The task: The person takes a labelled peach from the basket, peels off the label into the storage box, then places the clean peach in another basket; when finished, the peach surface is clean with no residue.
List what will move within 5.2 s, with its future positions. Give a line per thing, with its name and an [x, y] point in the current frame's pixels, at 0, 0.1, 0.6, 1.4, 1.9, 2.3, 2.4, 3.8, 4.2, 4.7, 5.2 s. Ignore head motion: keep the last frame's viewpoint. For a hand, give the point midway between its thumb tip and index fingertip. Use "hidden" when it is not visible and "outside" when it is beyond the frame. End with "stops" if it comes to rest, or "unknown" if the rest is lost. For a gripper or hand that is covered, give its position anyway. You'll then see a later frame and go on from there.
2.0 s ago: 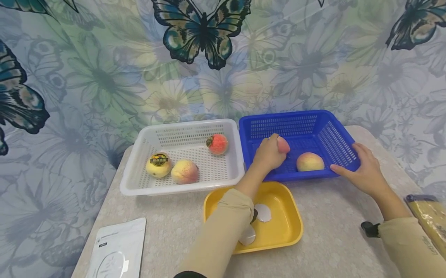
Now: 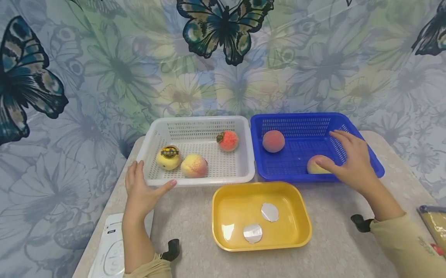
yellow peach with pink blush: [194, 166] [194, 166] [194, 166] [194, 166] [193, 167] [192, 168] [193, 168] [197, 158] [203, 153] [216, 156] [222, 163]
round black and yellow fruit label: hidden hidden hidden hidden hidden hidden hidden [192, 146] [197, 141] [212, 141] [219, 148]
right hand: [317, 147] [305, 146] [241, 145] [190, 161] [187, 165] [184, 165] [184, 164] [192, 155] [198, 150] [214, 152] [222, 159]

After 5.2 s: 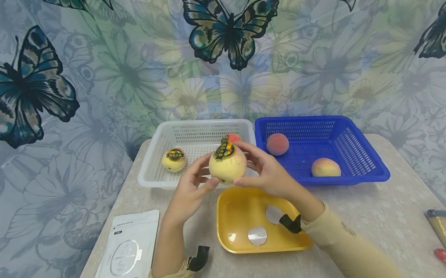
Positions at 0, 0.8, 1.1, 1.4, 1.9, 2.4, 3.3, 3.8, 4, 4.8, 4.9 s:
round black and yellow fruit label: [224, 150] [235, 161] [238, 163] [239, 162] [240, 162] [242, 165] [259, 161] [276, 174] [279, 183] [280, 236] [280, 237]
left hand: [213, 165] [221, 170] [223, 170] [223, 170] [222, 170] [222, 168] [216, 167] [216, 166] unknown
right hand: [227, 160] [236, 162] [237, 163] [237, 162] [237, 160] [241, 162] [259, 171] [273, 178] [275, 184] [276, 233] [276, 234]

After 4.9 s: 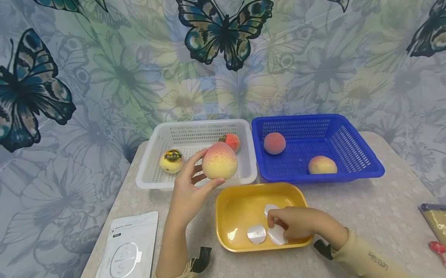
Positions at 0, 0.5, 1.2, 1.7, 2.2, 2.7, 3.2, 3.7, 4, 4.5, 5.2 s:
yellow peach with pink blush: [220, 161] [220, 159] [220, 161] [239, 161] [261, 150] [284, 153] [284, 160] [285, 165] [300, 160] stops
left hand: [211, 165] [211, 163] [212, 164] [231, 162] [256, 149] [281, 150] [282, 158] [284, 162] [283, 149] [214, 149] [163, 168]
right hand: [274, 232] [271, 232] [267, 223] [308, 178] [349, 158] stops

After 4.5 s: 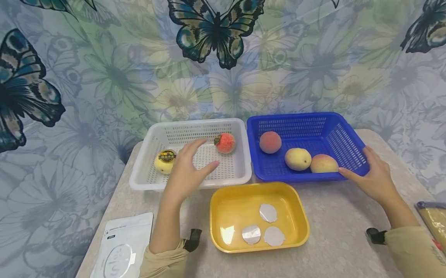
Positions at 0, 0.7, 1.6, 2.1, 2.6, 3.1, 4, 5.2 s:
red and yellow speckled peach: [166, 162] [166, 162] [166, 162] [166, 162] [165, 162] [165, 163] [165, 160] [184, 160]
round black and yellow fruit label: [167, 156] [167, 156] [167, 156] [167, 156] [166, 155] [165, 159] [160, 154] [180, 152]
left hand: [207, 150] [156, 170] [151, 173] stops
right hand: [348, 157] [348, 157] [223, 139] [178, 154] [167, 157] [163, 160] [163, 163] [179, 160]

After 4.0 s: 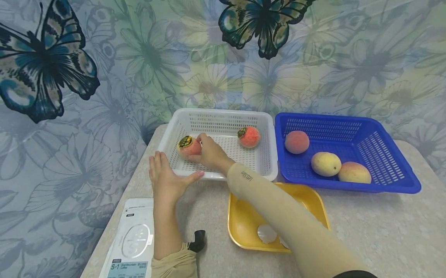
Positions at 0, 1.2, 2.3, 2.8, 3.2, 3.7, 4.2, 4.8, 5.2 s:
red and yellow speckled peach: [189, 148] [209, 150] [241, 149] [250, 155] [250, 159] [254, 162] [251, 163] [232, 155] [229, 155]
round black and yellow fruit label: [185, 141] [206, 142] [244, 142] [255, 148] [257, 151] [265, 152] [275, 151] [279, 199] [270, 216]
right hand: [187, 150] [204, 150] [239, 144] [246, 152] [252, 153] [264, 157] [275, 147] [275, 191] [264, 209]

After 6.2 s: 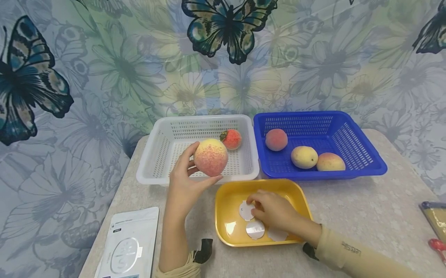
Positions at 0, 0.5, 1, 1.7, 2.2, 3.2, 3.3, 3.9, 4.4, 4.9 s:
red and yellow speckled peach: [210, 158] [213, 158] [212, 158] [213, 158] [229, 163] [281, 156] [283, 155] [282, 158] [282, 162] [282, 163]
left hand: [205, 160] [207, 160] [206, 160] [206, 160] [224, 164] [276, 157] [278, 155] [278, 158] [278, 157] [229, 145]
right hand: [244, 208] [245, 208] [245, 210] [247, 205] [302, 176] [358, 158] stops

